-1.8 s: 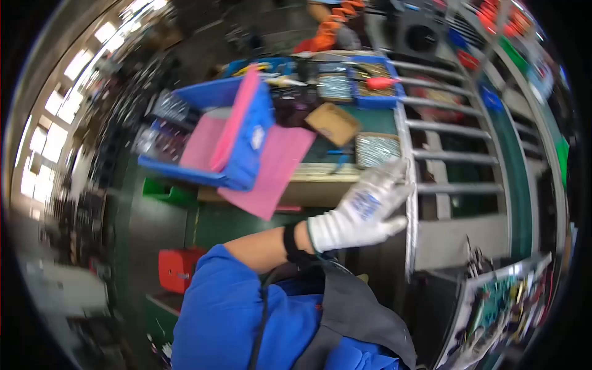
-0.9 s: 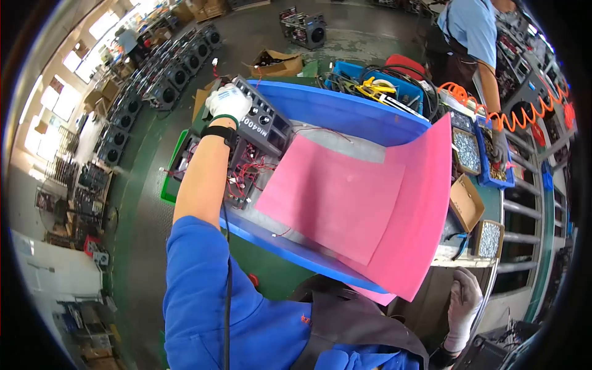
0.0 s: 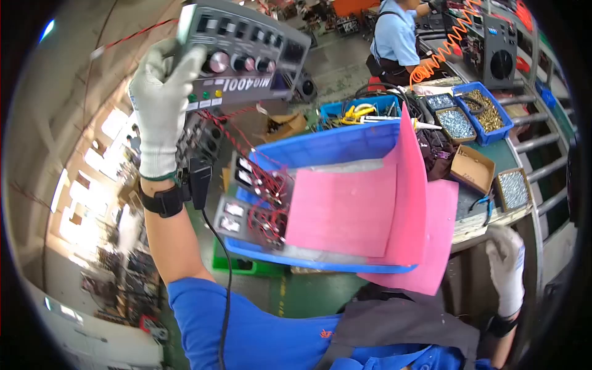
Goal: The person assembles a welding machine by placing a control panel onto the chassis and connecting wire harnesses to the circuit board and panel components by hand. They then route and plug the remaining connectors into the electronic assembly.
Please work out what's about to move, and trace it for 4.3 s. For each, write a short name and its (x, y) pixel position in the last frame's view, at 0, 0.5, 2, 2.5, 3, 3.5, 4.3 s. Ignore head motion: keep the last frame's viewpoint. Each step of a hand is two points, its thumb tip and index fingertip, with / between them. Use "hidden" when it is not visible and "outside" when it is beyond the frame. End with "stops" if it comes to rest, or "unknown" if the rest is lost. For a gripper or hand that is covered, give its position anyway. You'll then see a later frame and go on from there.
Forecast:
red wire harness with white connectors: (227, 125) (543, 162) hidden hidden hidden hidden hidden
right hand: (490, 247)/(492, 234) (555, 244)/(562, 221) unknown

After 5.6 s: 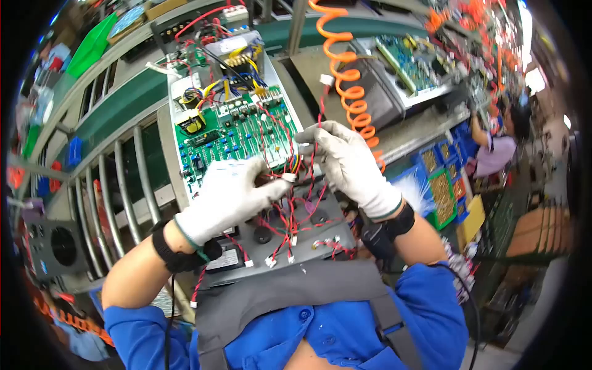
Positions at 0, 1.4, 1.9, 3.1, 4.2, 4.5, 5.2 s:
red wire harness with white connectors: (296, 194) (277, 200) (279, 200) (257, 184) (282, 192) (280, 194) (286, 205)
left hand: (286, 185)/(260, 181) (258, 193)/(261, 188) (256, 193)/(262, 188) (237, 146)/(244, 154) (197, 161)/(213, 171) (258, 203)/(268, 190) (258, 232)/(282, 208)
right hand: (319, 130)/(305, 134) (291, 155)/(288, 154) (294, 161)/(293, 161) (259, 160)/(249, 143) (288, 120)/(293, 115) (283, 132)/(278, 119) (311, 192)/(306, 189)

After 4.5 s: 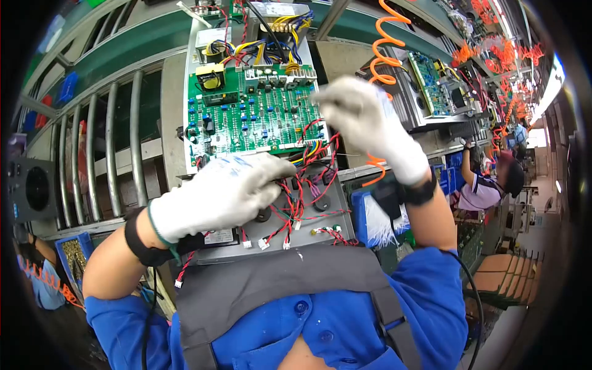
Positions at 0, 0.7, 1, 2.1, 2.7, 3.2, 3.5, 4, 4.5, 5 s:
red wire harness with white connectors: (301, 180) (298, 192) (289, 175) (272, 171) (295, 170) (283, 171) (291, 185) stops
left hand: (276, 185)/(287, 172) (262, 215)/(293, 195) (261, 157)/(257, 157) (243, 198)/(244, 181) (233, 247)/(248, 208) (274, 116)/(274, 133) (241, 206)/(260, 183) (243, 204)/(260, 184) (246, 182)/(253, 169) (257, 173)/(257, 167)
right hand: (320, 117)/(316, 101) (326, 185)/(323, 180) (333, 175)/(331, 170) (279, 174)/(287, 174) (318, 102)/(297, 109) (290, 130)/(283, 111) (295, 143)/(293, 138) (291, 146)/(290, 139) (293, 145)/(293, 135) (294, 171)/(299, 159)

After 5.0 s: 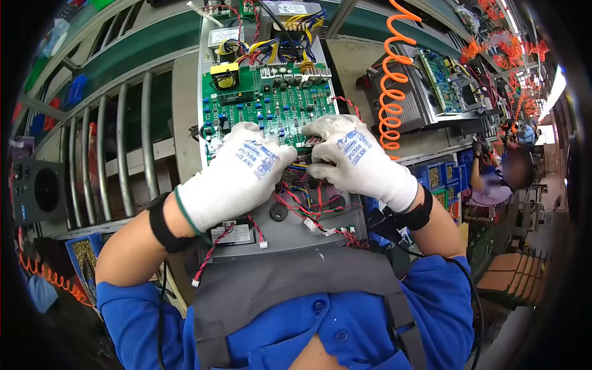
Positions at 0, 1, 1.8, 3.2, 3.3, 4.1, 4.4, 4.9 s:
red wire harness with white connectors: (305, 185) (309, 180) (303, 192) (292, 172) (281, 173) (304, 172) (300, 177) (310, 177)
left hand: (275, 172)/(275, 166) (260, 144)/(260, 140) (265, 197)/(269, 190) (275, 125)/(289, 96) (251, 126)/(263, 102) (262, 208)/(280, 177) (243, 197)/(247, 184) (269, 208)/(279, 195)
right hand: (312, 170)/(316, 158) (350, 164)/(349, 156) (337, 186)/(316, 155) (288, 147)/(280, 116) (260, 138)/(251, 141) (307, 137)/(303, 136) (301, 140)/(297, 139) (346, 154)/(336, 141)

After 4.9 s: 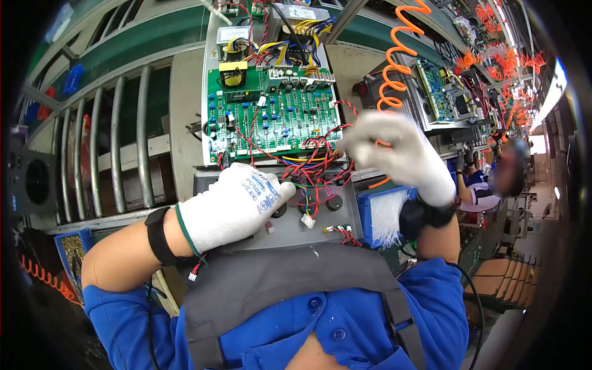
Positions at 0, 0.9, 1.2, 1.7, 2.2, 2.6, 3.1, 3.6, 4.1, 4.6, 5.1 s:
red wire harness with white connectors: (314, 166) (314, 166) (314, 166) (314, 166) (303, 174) (301, 173) (282, 181) (270, 185) (265, 182) (276, 200) (276, 189)
left hand: (272, 206)/(281, 194) (292, 206)/(298, 198) (248, 196)/(256, 187) (247, 166)/(262, 160) (209, 173)/(204, 165) (233, 122)/(234, 112) (242, 128)/(243, 141) (183, 204)/(184, 195) (185, 189)/(191, 169) (188, 153)/(194, 159) (200, 170)/(200, 165)
right hand: (353, 155)/(343, 143) (334, 204)/(341, 187) (370, 220)/(370, 212) (405, 158)/(406, 139) (314, 159)/(313, 148) (321, 166)/(317, 153) (247, 140)/(239, 128) (252, 151)/(254, 147) (249, 149)/(247, 144) (222, 167)/(204, 136) (243, 147)/(246, 145)

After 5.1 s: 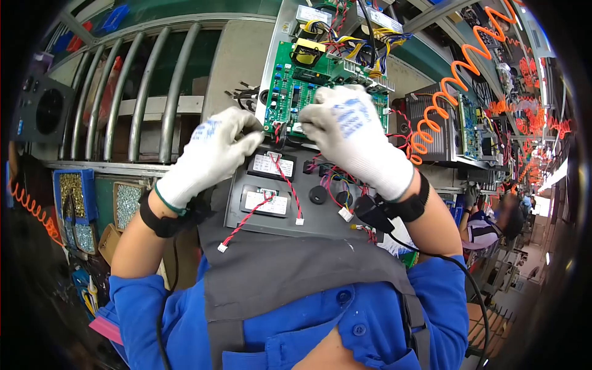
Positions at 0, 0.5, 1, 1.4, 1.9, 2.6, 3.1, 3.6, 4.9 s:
black cable: (248, 97) (248, 97) (248, 97) (248, 97) (248, 97) (251, 96) (233, 116) (231, 121) (249, 76)
left hand: (253, 135)/(252, 130) (252, 143)/(252, 137) (250, 143)/(250, 138) (242, 139)/(247, 139) (253, 121)/(254, 126) (257, 102)/(262, 105) (211, 93)/(218, 103) (228, 100)/(238, 102) (248, 85)/(256, 82)
right hand: (309, 125)/(311, 124) (300, 128)/(299, 125) (292, 130)/(300, 124) (294, 130)/(305, 125) (338, 121)/(335, 105) (322, 147)/(322, 130) (334, 149)/(332, 132) (331, 141)/(330, 125) (295, 152)/(306, 145)

